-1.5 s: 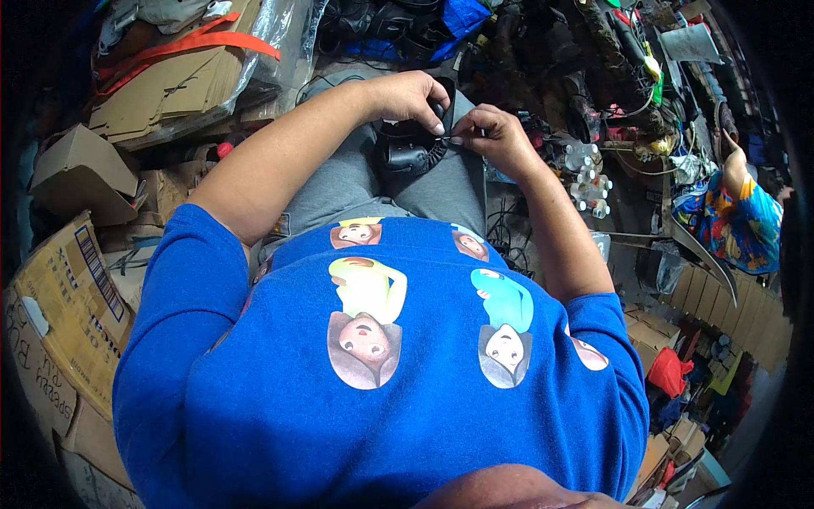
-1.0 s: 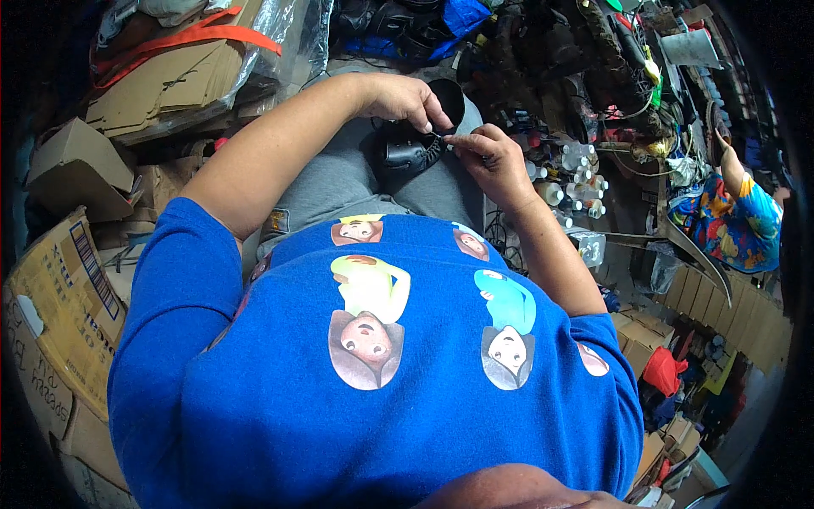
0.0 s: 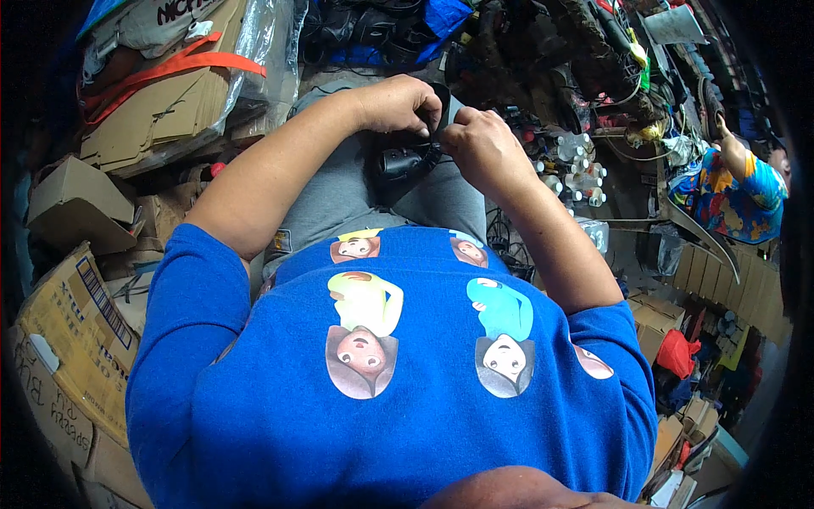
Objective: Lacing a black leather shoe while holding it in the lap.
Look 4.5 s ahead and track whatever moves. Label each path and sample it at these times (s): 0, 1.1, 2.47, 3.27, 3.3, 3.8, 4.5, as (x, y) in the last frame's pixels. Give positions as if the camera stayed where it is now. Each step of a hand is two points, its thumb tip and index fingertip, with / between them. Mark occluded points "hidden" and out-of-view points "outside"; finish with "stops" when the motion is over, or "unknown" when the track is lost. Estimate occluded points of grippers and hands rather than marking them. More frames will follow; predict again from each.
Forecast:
black leather shoe: (415, 143) (423, 142) (427, 134) (425, 162) (424, 160) (425, 146) (411, 137)
thin black lace: (435, 136) (463, 144) (458, 154) (451, 176) (452, 176) (445, 164) (464, 137)
left hand: (418, 138)/(428, 128) (419, 145)/(417, 140) (391, 173)/(398, 146) (447, 151)/(454, 118) (447, 149)/(453, 116) (418, 142)/(423, 129) (354, 60)/(343, 87)
right hand: (460, 147)/(454, 146) (522, 103)/(505, 111) (450, 125)/(465, 116) (454, 177)/(472, 183) (460, 179)/(478, 186) (454, 177)/(463, 168) (498, 121)/(498, 152)

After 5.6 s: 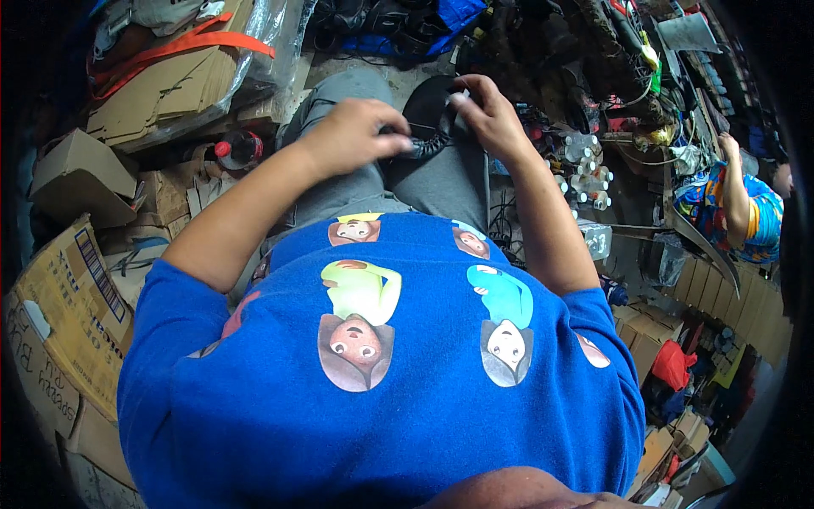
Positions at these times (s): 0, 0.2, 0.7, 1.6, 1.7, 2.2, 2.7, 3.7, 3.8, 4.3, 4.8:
thin black lace: (422, 127) (386, 108) (451, 139) (447, 131) (446, 130) (444, 130) (423, 127) (432, 127) stops
left hand: (398, 143)/(393, 128) (369, 80)/(369, 69) (438, 116)/(443, 104) (439, 119)/(454, 109) (435, 122)/(455, 111) (433, 123)/(456, 109) (392, 122)/(405, 120) (404, 120)/(415, 115) (405, 124)/(416, 118) (421, 127)/(421, 121) (413, 122)/(408, 112)
right hand: (454, 102)/(461, 93) (474, 119)/(471, 115) (462, 145)/(456, 134) (460, 142)/(453, 131) (461, 140)/(453, 131) (458, 139)/(450, 131) (458, 156)/(444, 134) (469, 139)/(447, 128) (468, 142)/(447, 129) (458, 140)/(444, 127) (456, 143)/(443, 127)

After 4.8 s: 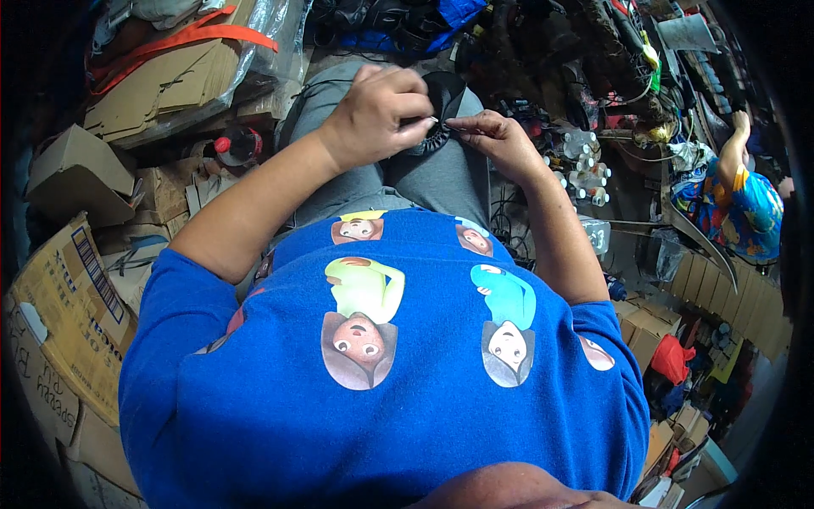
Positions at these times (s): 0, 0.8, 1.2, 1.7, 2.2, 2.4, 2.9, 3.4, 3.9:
black leather shoe: (438, 115) (426, 120) (425, 126) (427, 118) (434, 119) (433, 119) (426, 119) stops
thin black lace: (441, 122) (439, 121) (444, 123) (445, 126) (460, 136) (461, 135) (441, 124) (412, 99) (432, 120)
left hand: (421, 116)/(417, 107) (421, 121)/(429, 106) (438, 120)/(432, 113) (407, 117)/(407, 111) (425, 123)/(426, 117) (423, 124)/(424, 118) (415, 121)/(420, 115) (341, 51)/(346, 53) (91, 111)/(87, 103)
right hand: (462, 139)/(449, 123) (450, 136)/(448, 120) (447, 131)/(449, 123) (468, 137)/(471, 133) (479, 156)/(483, 149) (488, 168)/(493, 163) (461, 134)/(464, 131) (523, 86)/(514, 90) (594, 178)/(595, 166)

